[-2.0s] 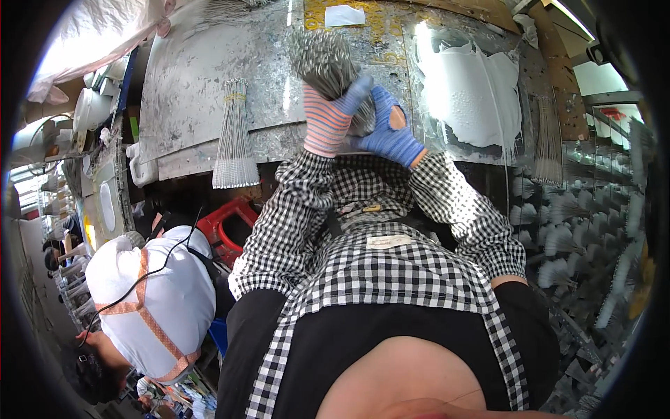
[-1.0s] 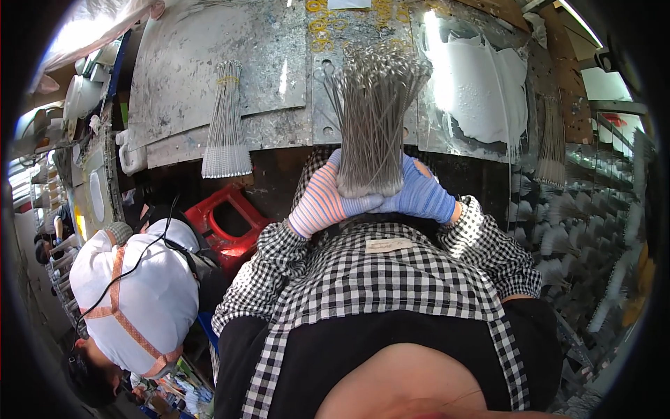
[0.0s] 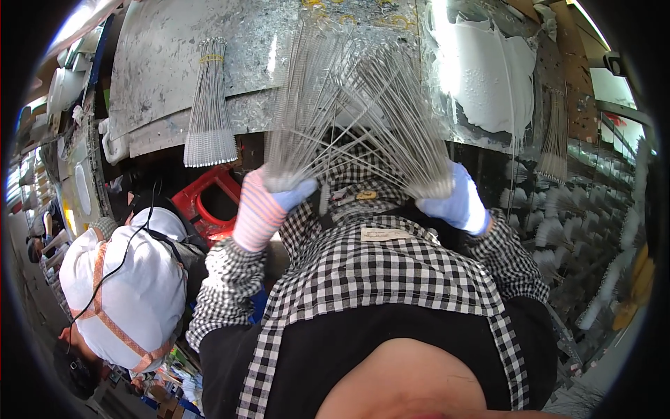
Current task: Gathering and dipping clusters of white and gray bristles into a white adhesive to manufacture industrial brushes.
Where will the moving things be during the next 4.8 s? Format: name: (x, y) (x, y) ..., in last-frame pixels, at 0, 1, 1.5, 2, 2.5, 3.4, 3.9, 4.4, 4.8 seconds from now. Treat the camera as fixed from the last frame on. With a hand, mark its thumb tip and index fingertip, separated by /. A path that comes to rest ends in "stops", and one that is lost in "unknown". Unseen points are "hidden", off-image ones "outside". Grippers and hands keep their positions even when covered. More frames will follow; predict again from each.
large bundle of wire-stem brushes: (382, 128) (357, 129) (367, 121) (408, 68) (379, 42) (334, 93) (346, 120) (380, 53) (379, 89)
small loose bunch of wire-stem brushes: hidden hidden hidden (162, 53) (143, 35) (167, 36) stops
left hand: (311, 185)/(308, 173) (351, 184)/(352, 176) (354, 193)/(348, 176) (167, 109)/(162, 103) (154, 64)/(137, 73) (295, 152)/(316, 72) (383, 132)/(394, 90) (406, 56)/(404, 30) (395, 53)/(388, 28)
right hand: (418, 191)/(413, 156) (378, 184)/(366, 158) (367, 184)/(365, 160) (403, 156)/(412, 109) (384, 120)/(407, 76) (359, 185)/(351, 135) (370, 203)/(353, 129) outside (257, 95)/(257, 36)

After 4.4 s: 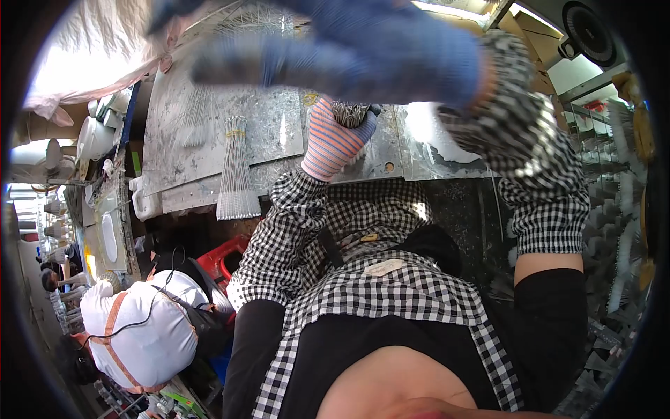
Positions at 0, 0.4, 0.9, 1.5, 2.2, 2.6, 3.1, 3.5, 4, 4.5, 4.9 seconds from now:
large bundle of wire-stem brushes: (352, 118) (358, 148) (339, 114) (365, 178) (355, 170) (468, 129) (357, 168) (358, 187) (361, 167) (352, 109) (357, 144)
left hand: (371, 117)/(366, 97) (365, 117)/(357, 97) (371, 166)/(343, 119) (360, 185)/(348, 150) (359, 221)/(357, 221) (243, 216)/(243, 224) (383, 239)/(376, 207) (380, 251)/(369, 206) (390, 156)/(381, 85) (383, 103)/(368, 83) (364, 103)/(351, 82)
right hand: (290, 90)/(273, 66) (265, 154)/(263, 116) (338, 164)/(346, 123) (355, 185)/(354, 143) (369, 219)/(368, 217) (459, 184)/(456, 173) (359, 221)/(357, 208) (367, 247)/(362, 237) (367, 193)/(357, 142) (240, 55)/(220, 9) (234, 165)/(195, 107)

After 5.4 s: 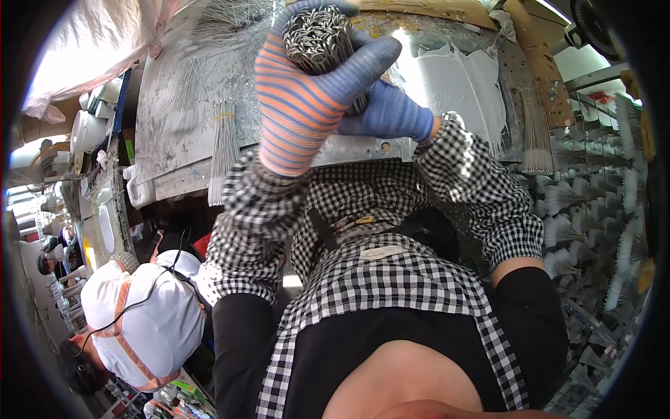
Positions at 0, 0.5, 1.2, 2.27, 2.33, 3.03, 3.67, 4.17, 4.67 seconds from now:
large bundle of wire-stem brushes: (331, 61) (337, 87) (354, 68) (467, 98) (469, 98) (464, 98) (488, 112) (357, 102) (287, 46)
left hand: (362, 37)/outside (379, 57)/(354, 48) (394, 61)/(386, 41) (484, 81)/(496, 69) (489, 82)/(497, 71) (490, 82)/(492, 69) (543, 107)/(571, 59) (385, 121)/(388, 105) (299, 59)/(293, 42)
right hand: (323, 131)/(318, 99) (322, 129)/(340, 87) (328, 116)/(335, 87) (439, 96)/(452, 78) (445, 92)/(454, 82) (439, 93)/(450, 83) (445, 102)/(453, 86) (375, 100)/(372, 80) (297, 50)/(296, 48)

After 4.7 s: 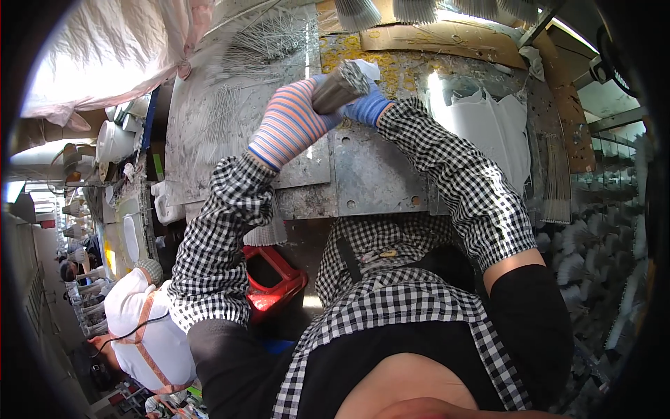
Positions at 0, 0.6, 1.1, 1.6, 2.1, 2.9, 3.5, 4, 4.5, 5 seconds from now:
large bundle of wire-stem brushes: (328, 96) (333, 104) (370, 143) (390, 131) (355, 128) (356, 154) (362, 146) (385, 105) (461, 109) (492, 145)
yellow rubber band: hidden (389, 83) (425, 99) (406, 117) (345, 110) hidden hidden (349, 49) (457, 110) (511, 159)
left hand: (339, 109)/(333, 92) (370, 80)/(364, 79) (404, 153)/(403, 132) (423, 153)/(417, 140) (401, 155)/(391, 131) (341, 156)/(364, 146) (330, 145)/(357, 131) (409, 110)/(404, 94) (488, 118)/(477, 96) (482, 151)/(500, 130)
right hand: (334, 92)/(333, 90) (417, 80)/(381, 73) (404, 59)/(399, 61) (429, 65)/(399, 69) (418, 145)/(436, 95) unknown

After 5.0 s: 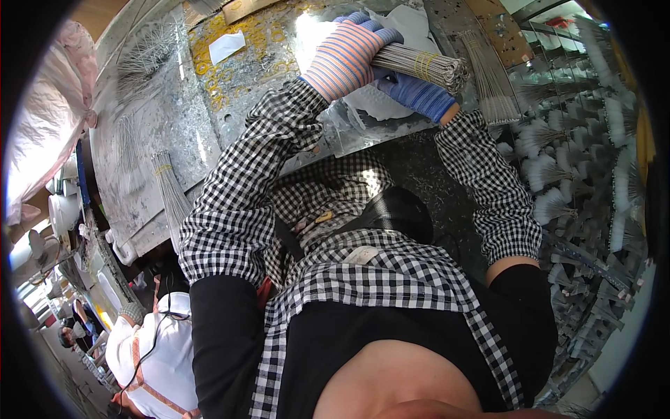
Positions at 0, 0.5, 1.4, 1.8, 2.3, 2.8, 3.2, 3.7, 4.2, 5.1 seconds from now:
large bundle of wire-stem brushes: (393, 59) (392, 61) (350, 40) (360, 41) (379, 40) (406, 52) (351, 24) (270, 100) (143, 92) (132, 88)
yellow rubber band: (423, 66) (422, 66) hidden hidden hidden (434, 56) (352, 15) (207, 90) (109, 84) (98, 86)
left hand: (385, 69)/(396, 39) (382, 73)/(392, 41) outside (394, 12)/outside (398, 31)/outside (395, 62)/(407, 35) (375, 36)/(346, 11) (238, 79)/(270, 69) (137, 75)/(137, 73) (125, 72)/(117, 77)
right hand: (368, 82)/(373, 59) (370, 81)/(375, 65) (356, 63)/(368, 44) (364, 64)/(376, 47) (367, 69)/(378, 54) (373, 82)/(389, 66) (407, 68)/(413, 56) (343, 39)/(341, 23) (153, 26)/(148, 21) (123, 45)/(118, 42)

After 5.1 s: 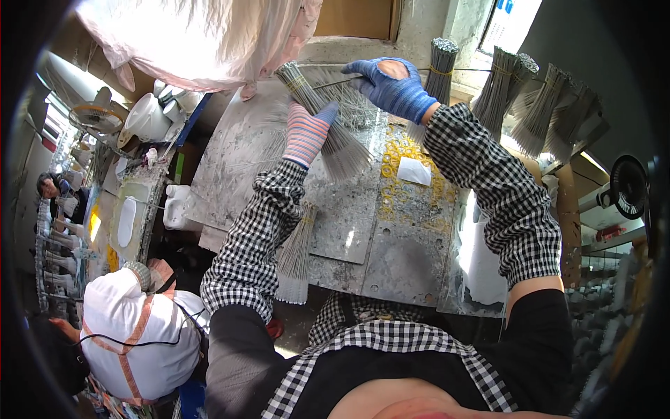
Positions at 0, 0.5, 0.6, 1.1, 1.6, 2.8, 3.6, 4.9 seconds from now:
large bundle of wire-stem brushes: (325, 122) (334, 128) (356, 122) (419, 115) (395, 87) (379, 121) (282, 130) (353, 102)
yellow rubber band: (296, 83) (313, 80) (340, 74) (412, 69) hidden (375, 82) (266, 101) (356, 96)
left hand: (333, 105)/(315, 94) (348, 97)/(346, 97) (362, 91)/(360, 91) (435, 90)/(423, 83) (390, 51)/(394, 49) (393, 91)/(394, 88) (285, 90)/(281, 97) (313, 253)/(296, 237)
right hand: (354, 82)/(348, 71) (364, 86)/(349, 49) (368, 85)/(350, 48) (541, 167)/(542, 147) (535, 276)/(548, 279) (379, 48)/(387, 47) (354, 92)/(359, 96) (349, 111)/(357, 90)

